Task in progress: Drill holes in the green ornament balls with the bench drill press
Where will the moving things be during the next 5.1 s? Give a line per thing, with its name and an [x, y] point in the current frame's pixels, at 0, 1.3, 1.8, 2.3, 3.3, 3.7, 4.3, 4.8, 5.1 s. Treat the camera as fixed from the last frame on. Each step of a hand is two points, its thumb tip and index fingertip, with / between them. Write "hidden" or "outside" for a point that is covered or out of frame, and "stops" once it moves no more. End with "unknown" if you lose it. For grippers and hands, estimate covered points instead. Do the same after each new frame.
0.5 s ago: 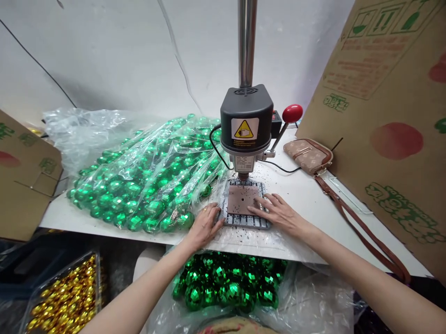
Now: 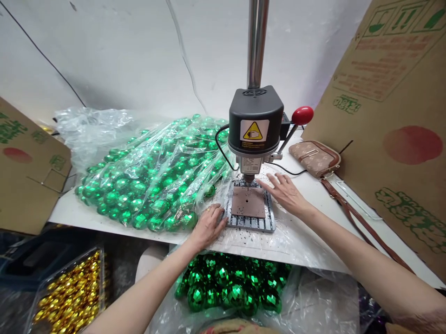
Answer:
green faceted ornament ball: [209, 192] [209, 192] [209, 192] [209, 192] [216, 187] [233, 197] [243, 193] [244, 195] [248, 197]
left hand: [225, 218]/[226, 211] [225, 217]/[225, 211] [222, 216]/[225, 210] [218, 215]/[224, 208] [220, 188]/[219, 179] [235, 195]/[232, 186] [244, 197]/[241, 184] [247, 202]/[244, 186] [252, 202]/[248, 187]
right hand: [276, 189]/[255, 180] [274, 190]/[266, 185] unknown

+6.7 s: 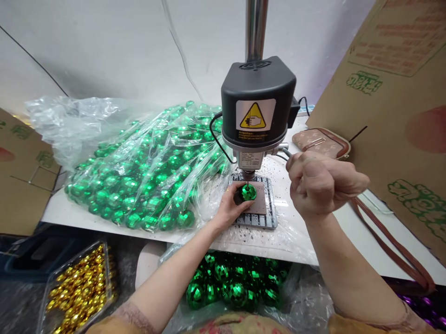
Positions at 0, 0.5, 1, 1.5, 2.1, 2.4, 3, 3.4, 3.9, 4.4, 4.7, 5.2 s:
drill press lever with red knob: [301, 167] [299, 169] [306, 155] [309, 138] [307, 140] [303, 148] [318, 143] [319, 139] [309, 161] [304, 169] [300, 170] [305, 163]
green faceted ornament ball: [248, 193] [248, 193] [248, 192] [236, 311] hidden hidden hidden hidden hidden hidden hidden hidden
green faceted ornament ball: hidden hidden hidden hidden hidden [225, 177] [241, 189] [247, 192] stops
left hand: [253, 200]/[247, 184] [253, 200]/[246, 184] [253, 199]/[245, 184] [223, 203]/[225, 202] [222, 172]/[228, 163] [226, 179]/[224, 168] [244, 194]/[239, 180] [252, 199]/[245, 184] stops
right hand: [305, 166]/[311, 191] [288, 175]/[312, 196] [307, 132]/[309, 173] [321, 89]/[312, 144] [332, 85]/[318, 140] [344, 91]/[320, 143] [345, 86]/[315, 145] [339, 86]/[319, 148] [315, 140]/[307, 181] [304, 160]/[310, 189] [296, 166]/[311, 193] [306, 147]/[308, 185]

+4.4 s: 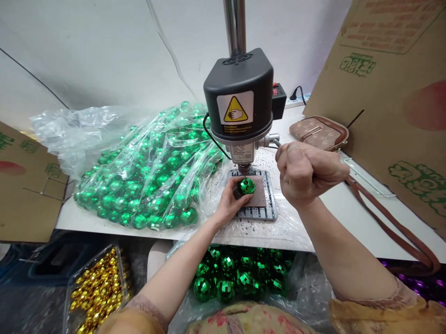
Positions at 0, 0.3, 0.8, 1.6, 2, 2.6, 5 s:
drill press lever with red knob: [290, 158] [288, 159] [290, 151] [296, 125] [292, 104] [299, 88] [293, 98]
green faceted ornament ball: [247, 187] [247, 188] [247, 187] [230, 266] [230, 266] hidden hidden
open clear bag partly filled with green balls: [240, 276] [240, 276] [240, 276] [240, 276] [240, 282] outside [251, 289]
left hand: [251, 194]/[244, 179] [252, 193]/[244, 179] [252, 194]/[244, 179] [222, 291]/[230, 276] [213, 326]/[208, 333] outside outside
right hand: [288, 148]/[299, 177] [282, 156]/[301, 181] [289, 136]/[296, 173] [305, 69]/[307, 109] [293, 59]/[298, 75] [296, 60]/[300, 73] outside

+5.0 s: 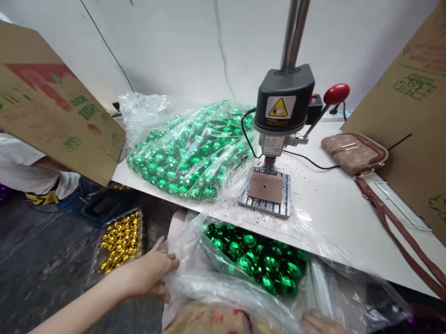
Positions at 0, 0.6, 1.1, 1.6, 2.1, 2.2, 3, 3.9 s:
large clear bag full of green balls: [192, 153] [188, 158] [187, 152] [186, 150] [186, 147] [186, 147] [186, 146] [184, 152]
open clear bag partly filled with green balls: [251, 264] [234, 248] stops
left hand: [168, 297]/[174, 275] [157, 168]/[140, 171] [181, 159]/[170, 157] [174, 148]/[173, 140] [225, 170]/[226, 168] [229, 174]/[229, 166] [226, 167]/[231, 163] [212, 163]/[210, 161]
right hand: outside/[297, 333] [219, 249]/[214, 229] [211, 194]/[206, 183] [219, 190]/[218, 182] [218, 195]/[219, 183] [216, 197]/[218, 184] [220, 188]/[220, 180] [210, 216]/[204, 216]

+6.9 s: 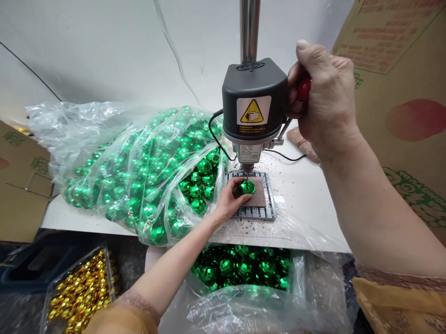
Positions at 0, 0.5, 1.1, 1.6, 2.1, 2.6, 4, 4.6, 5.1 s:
drill press lever with red knob: [300, 97] [301, 98] [300, 143] [300, 153] [295, 158] [291, 163] [303, 133] [299, 131] [299, 111]
green faceted ornament ball: hidden hidden hidden hidden hidden hidden [224, 183] [247, 184] [250, 184]
left hand: [251, 194]/[246, 179] [253, 193]/[246, 179] [253, 194]/[246, 180] [253, 194]/[246, 180] [253, 194]/[246, 180] [253, 194]/[246, 180] [217, 177]/[222, 173] [247, 191]/[241, 179] [252, 193]/[246, 178]
right hand: [301, 42]/[289, 83] [299, 34]/[297, 89] [307, 111]/[299, 158] [305, 139]/[297, 174] unknown

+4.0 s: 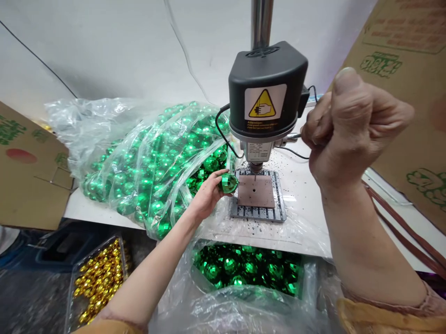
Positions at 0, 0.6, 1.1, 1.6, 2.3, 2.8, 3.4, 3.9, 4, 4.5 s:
drill press lever with red knob: [321, 128] [328, 125] [325, 100] [316, 148] [310, 160] [307, 162] [314, 129] [316, 129] [317, 130] [327, 130]
green faceted ornament ball: [229, 183] [254, 185] [258, 185] [258, 186] [257, 186] [258, 186] [214, 259] [214, 259] [214, 259] hidden
green faceted ornament ball: hidden hidden hidden hidden hidden hidden [202, 188] [206, 186] [206, 183] [246, 187]
left hand: [223, 175]/[228, 170] [254, 191]/[248, 177] [260, 192]/[254, 177] [261, 192]/[255, 178] [261, 192]/[254, 178] [261, 193]/[254, 178] [235, 229]/[232, 222] [211, 190]/[211, 180] [212, 185]/[211, 174] [250, 192]/[245, 177]
right hand: [341, 76]/[317, 137] [341, 71]/[320, 135] [329, 31]/[323, 103] [325, 131]/[317, 175] [309, 157]/[316, 185] [301, 161]/[317, 187] [334, 81]/[319, 136] [339, 83]/[322, 136] [338, 85]/[322, 137] [336, 82]/[322, 142]

